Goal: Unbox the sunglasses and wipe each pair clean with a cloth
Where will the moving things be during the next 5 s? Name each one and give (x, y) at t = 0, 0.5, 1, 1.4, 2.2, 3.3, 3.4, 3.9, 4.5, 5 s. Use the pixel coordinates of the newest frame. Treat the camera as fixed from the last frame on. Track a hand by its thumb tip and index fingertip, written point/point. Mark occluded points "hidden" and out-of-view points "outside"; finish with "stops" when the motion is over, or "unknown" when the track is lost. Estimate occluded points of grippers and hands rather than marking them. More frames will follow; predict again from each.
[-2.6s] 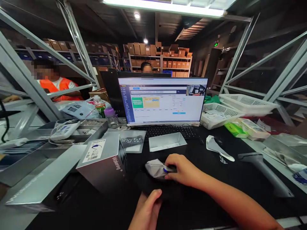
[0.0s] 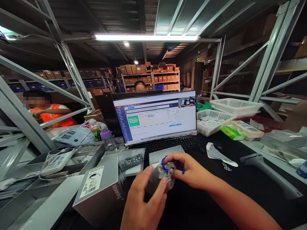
grey drawstring pouch: (160, 177) (158, 181) (157, 178) (158, 181) (154, 186) (164, 179) (163, 178) (161, 179) (171, 171) (175, 161)
left hand: (157, 190)/(163, 179) (156, 188)/(150, 183) (155, 183)/(151, 168) (159, 189)/(151, 170) (150, 185)/(149, 172) (164, 185)/(164, 174) (165, 183)/(163, 172) (161, 178)/(162, 169) (168, 187)/(151, 157) (150, 166)/(157, 162)
right hand: (172, 175)/(163, 165) (174, 176)/(167, 175) (171, 174)/(159, 173) (166, 186)/(157, 175) (170, 185)/(158, 185) (177, 164)/(171, 167) (179, 164)/(172, 165) (171, 182)/(170, 178) (181, 163)/(173, 164) (181, 163)/(177, 155)

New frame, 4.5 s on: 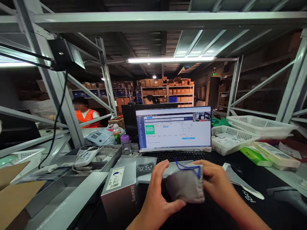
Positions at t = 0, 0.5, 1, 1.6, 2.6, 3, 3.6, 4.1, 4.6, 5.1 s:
grey drawstring pouch: (185, 184) (188, 176) (189, 168) (184, 168) (203, 193) stops
purple sunglasses with yellow lenses: hidden hidden hidden (221, 151) (207, 158) (194, 169) (175, 150) (168, 143) (180, 155) (192, 153)
left hand: (182, 197)/(168, 164) (167, 172)/(172, 171) (169, 173)/(173, 171) (172, 169)/(171, 171) (204, 176)/(194, 150) (194, 179)/(191, 166) (173, 149)/(172, 151) (166, 144)/(165, 148) (179, 152)/(178, 154) (189, 164)/(187, 162)
right hand: (196, 176)/(188, 175) (196, 176)/(192, 167) (196, 166)/(195, 166) (234, 149)/(231, 148) (214, 146)/(212, 146) (209, 169)/(205, 168) (207, 167)/(210, 168) (197, 162)/(197, 161) (189, 172)/(183, 168) (211, 151)/(204, 150)

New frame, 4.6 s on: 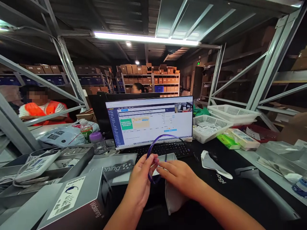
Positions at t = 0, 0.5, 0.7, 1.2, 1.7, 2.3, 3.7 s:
purple sunglasses with yellow lenses: (156, 155) (170, 150) (173, 152) (164, 164) (160, 158) (159, 160) (158, 160)
left hand: (152, 153)/(153, 154) (163, 167)/(163, 161) (162, 170)/(155, 150) (159, 167)/(159, 152) (152, 161)/(151, 148) (154, 163)/(153, 151) (155, 163)/(152, 150)
right hand: (165, 174)/(158, 170) (189, 148)/(182, 146) (192, 144)/(186, 144) (191, 150)/(187, 144) (205, 152)/(207, 150) (208, 148)/(211, 151) unknown

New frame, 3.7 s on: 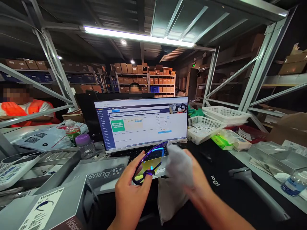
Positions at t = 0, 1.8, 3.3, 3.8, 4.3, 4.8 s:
purple sunglasses with yellow lenses: (150, 165) (169, 166) (150, 173) (159, 187) (161, 194) (161, 193)
white cleaning cloth: hidden (180, 172) (197, 152) (177, 194) (186, 206) (179, 210)
left hand: (147, 169)/(144, 154) (161, 180)/(163, 162) (137, 178)/(150, 158) (148, 185)/(157, 169) (151, 189)/(163, 177) (152, 190)/(163, 179)

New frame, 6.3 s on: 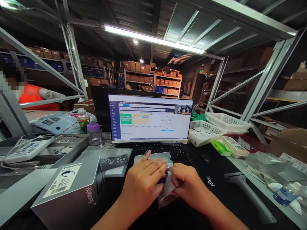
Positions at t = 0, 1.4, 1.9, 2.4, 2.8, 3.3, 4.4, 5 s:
purple sunglasses with yellow lenses: (165, 176) (175, 152) (181, 156) (172, 159) (185, 173) (173, 172) (174, 185) (175, 181)
white cleaning cloth: (168, 188) (182, 164) (192, 178) (173, 181) (204, 159) (210, 148) (194, 192) (209, 153)
left hand: (158, 175)/(169, 168) (156, 171)/(159, 153) (169, 174)/(175, 168) (163, 176)/(166, 168) (179, 182)/(178, 177) (163, 174)/(168, 175) (165, 186)/(170, 192) (162, 178)/(165, 182)
right hand: (174, 186)/(182, 186) (184, 166)/(191, 166) (185, 174)/(198, 174) (164, 178)/(181, 183) (197, 151)/(203, 161) (205, 154)/(217, 160) (186, 193)/(196, 187) (211, 154)/(218, 155)

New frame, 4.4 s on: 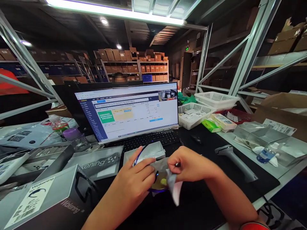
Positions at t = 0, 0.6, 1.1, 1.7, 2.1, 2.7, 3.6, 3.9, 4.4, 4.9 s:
purple sunglasses with yellow lenses: (159, 177) (158, 173) (143, 155) (141, 145) (150, 141) (146, 151) (151, 150) (165, 125) (176, 114) (170, 109)
white cleaning cloth: (174, 184) (188, 140) (192, 151) stops
left hand: (150, 180)/(155, 184) (144, 174)/(146, 178) (136, 162)/(138, 158) (146, 175)/(140, 148) (137, 164)/(133, 158) (130, 148)/(131, 152) (127, 155)/(130, 151) (137, 148)/(132, 143) (163, 155)/(161, 154) (145, 150)/(142, 144)
right hand: (172, 181)/(181, 174) (196, 137)/(203, 136) (180, 144)/(176, 142) (164, 145)/(157, 143) (174, 139)/(167, 136) (170, 143)/(164, 142) (168, 139)/(165, 142) (180, 126)/(179, 130) (193, 122)/(192, 127) (183, 122)/(181, 130)

